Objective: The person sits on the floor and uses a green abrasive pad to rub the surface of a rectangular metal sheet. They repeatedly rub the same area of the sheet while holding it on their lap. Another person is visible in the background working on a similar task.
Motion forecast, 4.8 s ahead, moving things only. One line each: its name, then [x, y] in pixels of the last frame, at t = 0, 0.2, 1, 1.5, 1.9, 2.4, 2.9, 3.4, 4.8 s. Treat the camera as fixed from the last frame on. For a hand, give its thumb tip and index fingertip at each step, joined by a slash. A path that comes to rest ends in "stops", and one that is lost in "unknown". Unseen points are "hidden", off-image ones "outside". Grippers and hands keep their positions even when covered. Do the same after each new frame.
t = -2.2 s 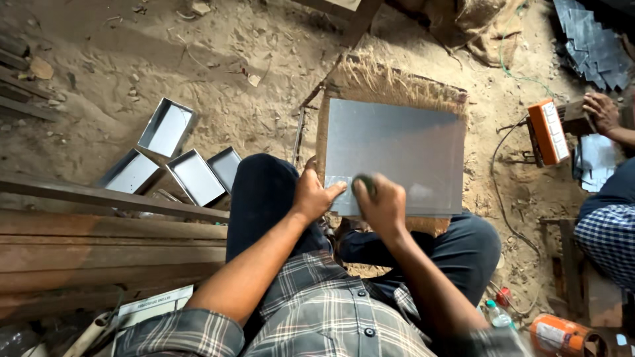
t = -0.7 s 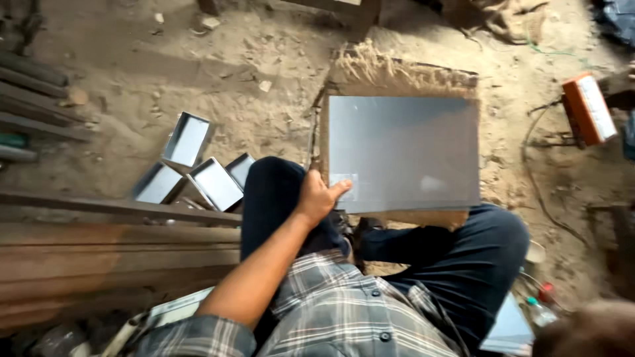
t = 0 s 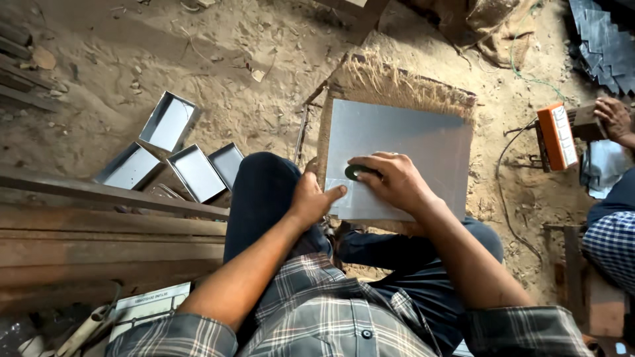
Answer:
green abrasive disc: [356, 173] [349, 171] [347, 170] [335, 169] [328, 167] [327, 166] [370, 176] [359, 236] [382, 251]
small square metal plate: [336, 188] [341, 190] [336, 190] [337, 190] [335, 189] [334, 186] [337, 189] [331, 187] [364, 119]
left hand: [346, 188]/[333, 163] [347, 188]/[332, 163] [344, 186]/[327, 158] [346, 185]/[331, 157] [345, 186]/[333, 161] [345, 184]/[332, 160] [344, 185]/[332, 186] [340, 184]/[333, 178] [368, 130]/[353, 120]
right hand: [360, 174]/[352, 159] [349, 172]/[341, 159] [343, 170]/[336, 160] [336, 171]/[329, 158] [332, 169]/[325, 158] [334, 171]/[328, 157] [367, 175]/[374, 161] [362, 235]/[364, 223] [390, 247]/[385, 216]

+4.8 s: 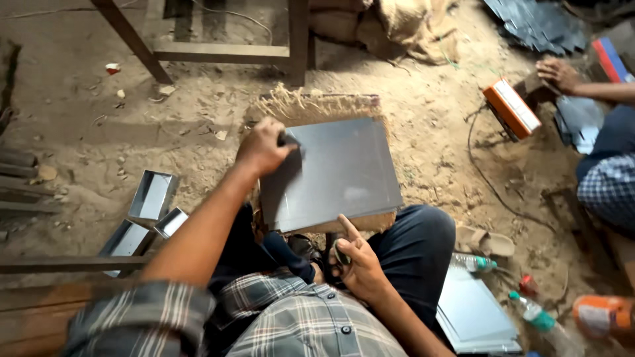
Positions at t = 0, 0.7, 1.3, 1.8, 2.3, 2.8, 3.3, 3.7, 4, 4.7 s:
large rectangular metal sheet: [332, 173] [309, 166] [294, 157] [311, 165] [311, 161] [309, 161] [317, 159] stops
green abrasive disc: [340, 252] [343, 243] [358, 194] [368, 201] [364, 202] stops
small square metal plate: [289, 141] [266, 149] [256, 179] [277, 191] [269, 207] [278, 206] [281, 204] [286, 198] stops
left hand: [294, 148]/[280, 145] [272, 151]/[265, 143] [258, 171]/[259, 173] [274, 181]/[263, 174] [270, 208]/[263, 204] [278, 201]/[268, 199] [273, 195]/[268, 191] [274, 204]/[268, 193] [287, 220]/[273, 190] [280, 217]/[280, 188]
right hand: [340, 245]/[339, 220] [342, 232]/[346, 202] [355, 181]/[370, 156] [367, 193]/[378, 177] [362, 196]/[371, 182] [359, 197]/[366, 184] stops

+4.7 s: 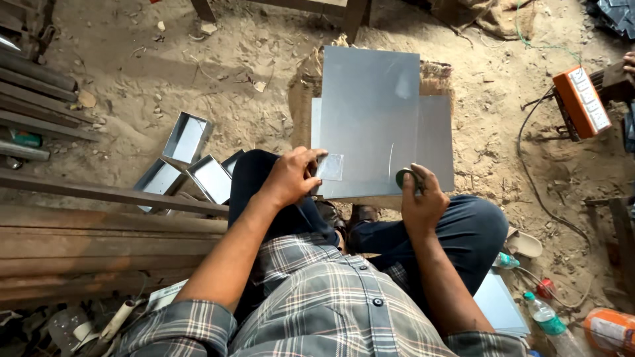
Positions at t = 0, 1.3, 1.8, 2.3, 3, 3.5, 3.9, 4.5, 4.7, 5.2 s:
left hand: [320, 181]/[324, 152] [318, 177]/[306, 142] [318, 176]/[308, 144] [317, 176]/[307, 147] [318, 177]/[320, 145] [318, 177]/[320, 149] [318, 177]/[320, 149] [318, 178]/[312, 145] [318, 176]/[310, 160] [317, 176]/[311, 169]

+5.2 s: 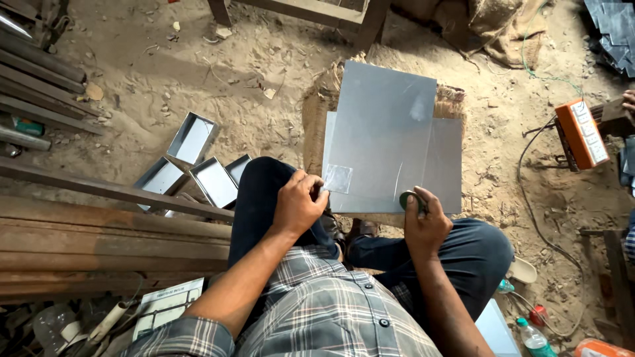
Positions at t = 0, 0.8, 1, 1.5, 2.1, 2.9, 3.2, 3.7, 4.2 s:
green abrasive disc: [410, 201] [372, 186] [371, 177] [370, 172] [368, 176] [366, 187] [368, 175] [364, 203] [369, 194]
left hand: [327, 191]/[322, 184] [345, 175]/[314, 145] [346, 177]/[319, 157] [349, 176]/[327, 171] stops
right hand: [412, 197]/[419, 188] [370, 179]/[374, 166] [368, 175]/[373, 163] [366, 167]/[372, 158] [364, 175]/[368, 171] [363, 181]/[367, 177] [365, 175]/[366, 170] [361, 187]/[364, 181] [366, 190]/[367, 182]

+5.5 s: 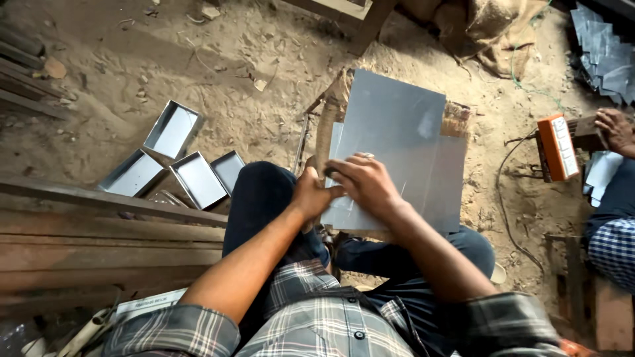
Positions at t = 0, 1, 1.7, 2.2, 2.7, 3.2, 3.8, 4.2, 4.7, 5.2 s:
large rectangular metal sheet: [386, 152] [383, 153] [382, 152] [380, 155] [377, 163] [379, 164] [394, 151] [411, 194] [438, 210] [427, 194]
green abrasive disc: [331, 172] [355, 179] [339, 176] [366, 181] [426, 229] [413, 226] [422, 224] [427, 263] [476, 253] [495, 211]
small square metal plate: [338, 194] [338, 194] [334, 194] [334, 192] [333, 199] [328, 196] [347, 194] [391, 250] [350, 241] [289, 183]
left hand: [345, 191]/[331, 172] [342, 188]/[318, 178] [340, 191]/[324, 170] [337, 188]/[321, 176] [341, 204]/[315, 160] [334, 204]/[316, 172] [359, 191]/[349, 177] [392, 247]/[389, 237] [355, 244]/[356, 237] [288, 182]/[288, 179]
right hand: [334, 176]/[330, 164] [350, 178]/[346, 165] [340, 182]/[335, 172] [365, 185]/[359, 175] [424, 229]/[430, 221] [413, 226]/[417, 211] [424, 223]/[424, 211] [434, 268]/[433, 259] [481, 263]/[483, 257] [496, 208]/[489, 199]

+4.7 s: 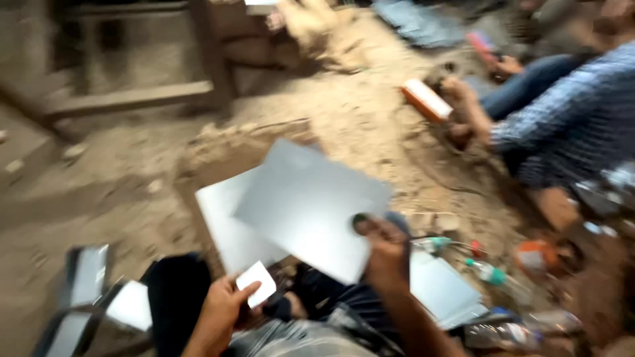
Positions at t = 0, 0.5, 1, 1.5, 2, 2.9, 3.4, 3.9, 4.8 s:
large rectangular metal sheet: [314, 209] [288, 206] [251, 216] [254, 218] [265, 212] [259, 209] [258, 213] [256, 202] [252, 209]
green abrasive disc: [362, 224] [342, 186] [326, 223] [316, 231] [314, 223] [314, 225] [312, 226] [318, 223] [313, 228]
small square metal plate: [256, 284] [166, 272] [187, 266] [208, 260] [196, 262] [207, 256] [212, 258] [211, 251] [206, 258]
left hand: [260, 284]/[263, 276] [163, 273]/[165, 269] [182, 264]/[182, 260] [205, 256]/[200, 246] [193, 260]/[194, 258] [204, 264]/[186, 252] [208, 258]/[195, 250] [212, 247]/[204, 239] [201, 249]/[200, 243]
right hand: [370, 229]/[369, 224] [338, 185]/[335, 178] [322, 223]/[323, 218] [313, 230]/[315, 223] [313, 222]/[315, 216] [313, 224]/[315, 218] [310, 225]/[314, 220] [315, 225]/[318, 218] [312, 227]/[315, 222]

